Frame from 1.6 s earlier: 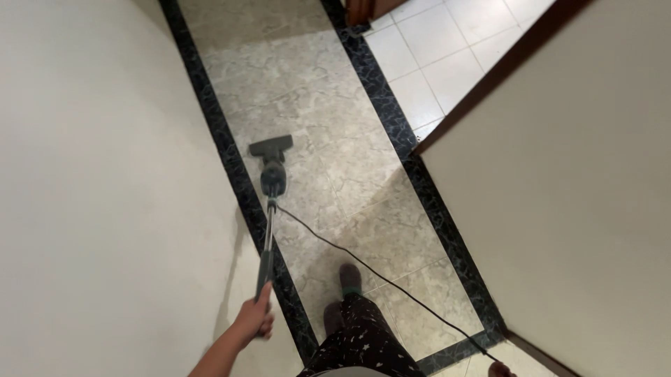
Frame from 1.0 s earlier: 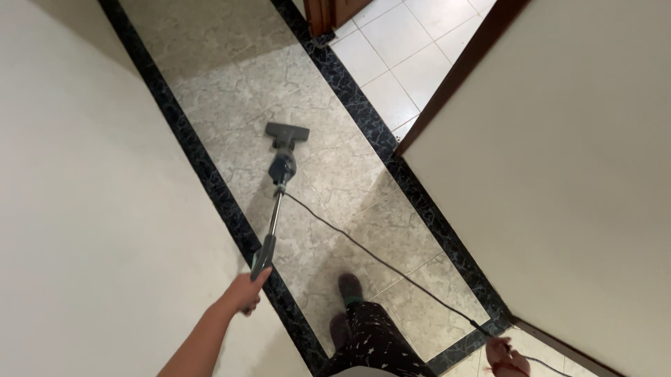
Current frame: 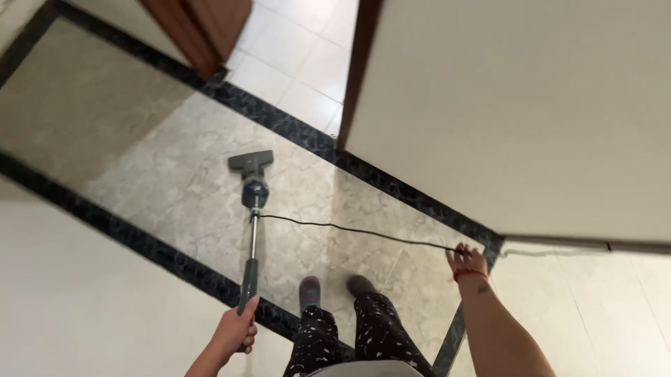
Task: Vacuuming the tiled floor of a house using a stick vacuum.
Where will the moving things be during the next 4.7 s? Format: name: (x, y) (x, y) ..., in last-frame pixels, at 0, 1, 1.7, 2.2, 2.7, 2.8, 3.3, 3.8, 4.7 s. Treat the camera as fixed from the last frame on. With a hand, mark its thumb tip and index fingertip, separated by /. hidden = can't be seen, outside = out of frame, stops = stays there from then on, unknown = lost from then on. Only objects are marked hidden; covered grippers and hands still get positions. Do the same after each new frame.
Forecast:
gray stick vacuum: (255, 209) (279, 187) (287, 174) (293, 177) (315, 154) (318, 150) (299, 183) (290, 178) (295, 105)
black power cord: (409, 242) (424, 251) (416, 255) (412, 261) (415, 251) (416, 248) (422, 269) (418, 273) (414, 195)
left hand: (257, 297)/(251, 320) (253, 273)/(247, 295) (257, 254)/(244, 275) (253, 255)/(237, 268) (293, 224)/(279, 236) (300, 218)/(287, 231) (276, 270)/(264, 292) (282, 260)/(287, 284) (314, 159)/(322, 177)
right hand: (473, 246)/(469, 246) (450, 255)/(444, 250) (439, 257)/(435, 258) (438, 264)/(433, 267) (441, 256)/(435, 256) (442, 253)/(436, 252) (451, 273)/(446, 274) (444, 277)/(439, 277) (422, 196)/(417, 193)

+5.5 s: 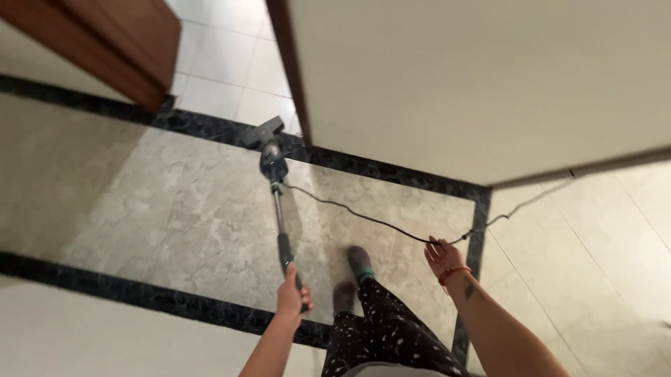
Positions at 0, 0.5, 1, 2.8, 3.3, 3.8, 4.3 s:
gray stick vacuum: (276, 185) (291, 233) (308, 241) hidden hidden (422, 231) (476, 245)
black power cord: (425, 241) (440, 271) (454, 285) (482, 275) (492, 300) (544, 360) (558, 369)
left hand: (291, 265)/(303, 284) (265, 327)/(257, 355) (257, 343)/(238, 361) unknown
right hand: (443, 240)/(440, 240) (455, 269)/(451, 267) (462, 282)/(456, 280) (465, 287)/(458, 289) (474, 314)/(465, 314) (518, 374)/(506, 373) outside

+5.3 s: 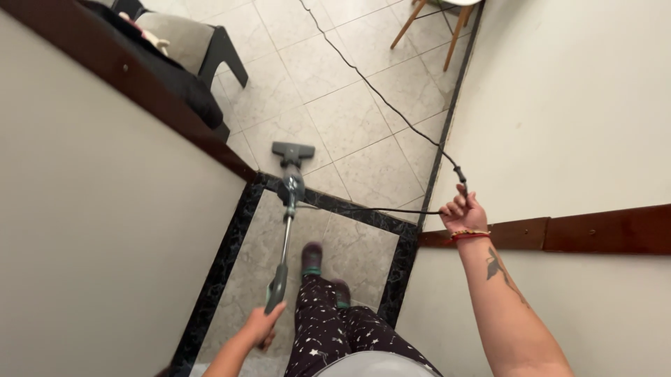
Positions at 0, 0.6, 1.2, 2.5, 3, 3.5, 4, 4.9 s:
gray stick vacuum: (290, 208) (311, 165) (356, 107) (390, 70) (391, 63) (368, 3) outside outside
black power cord: (458, 173) (454, 149) (449, 131) (488, 96) (490, 75) (459, 22) outside outside
left hand: (282, 303)/(272, 320) (268, 247)/(250, 253) (321, 165)/(301, 175) (373, 114)/(373, 134) (382, 119)/(386, 139) (357, 48)/(361, 68) (351, 13)/(356, 32) outside
right hand: (474, 188)/(459, 185) (476, 179)/(471, 184) (471, 169)/(466, 176) (510, 129)/(505, 135) (513, 107)/(509, 114) (490, 57)/(483, 63) (459, 16)/(442, 23) outside

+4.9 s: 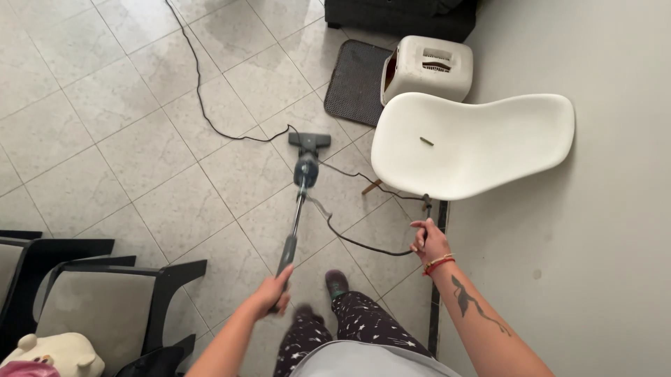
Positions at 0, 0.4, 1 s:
gray stick vacuum: (303, 191) (296, 185) (282, 164)
black power cord: (388, 192) (371, 197) (337, 173)
left hand: (291, 267)/(282, 292) (266, 264)/(250, 282) (257, 234)/(242, 251)
right hand: (429, 219)/(413, 227) (424, 220)/(407, 225) (388, 236)/(371, 237)

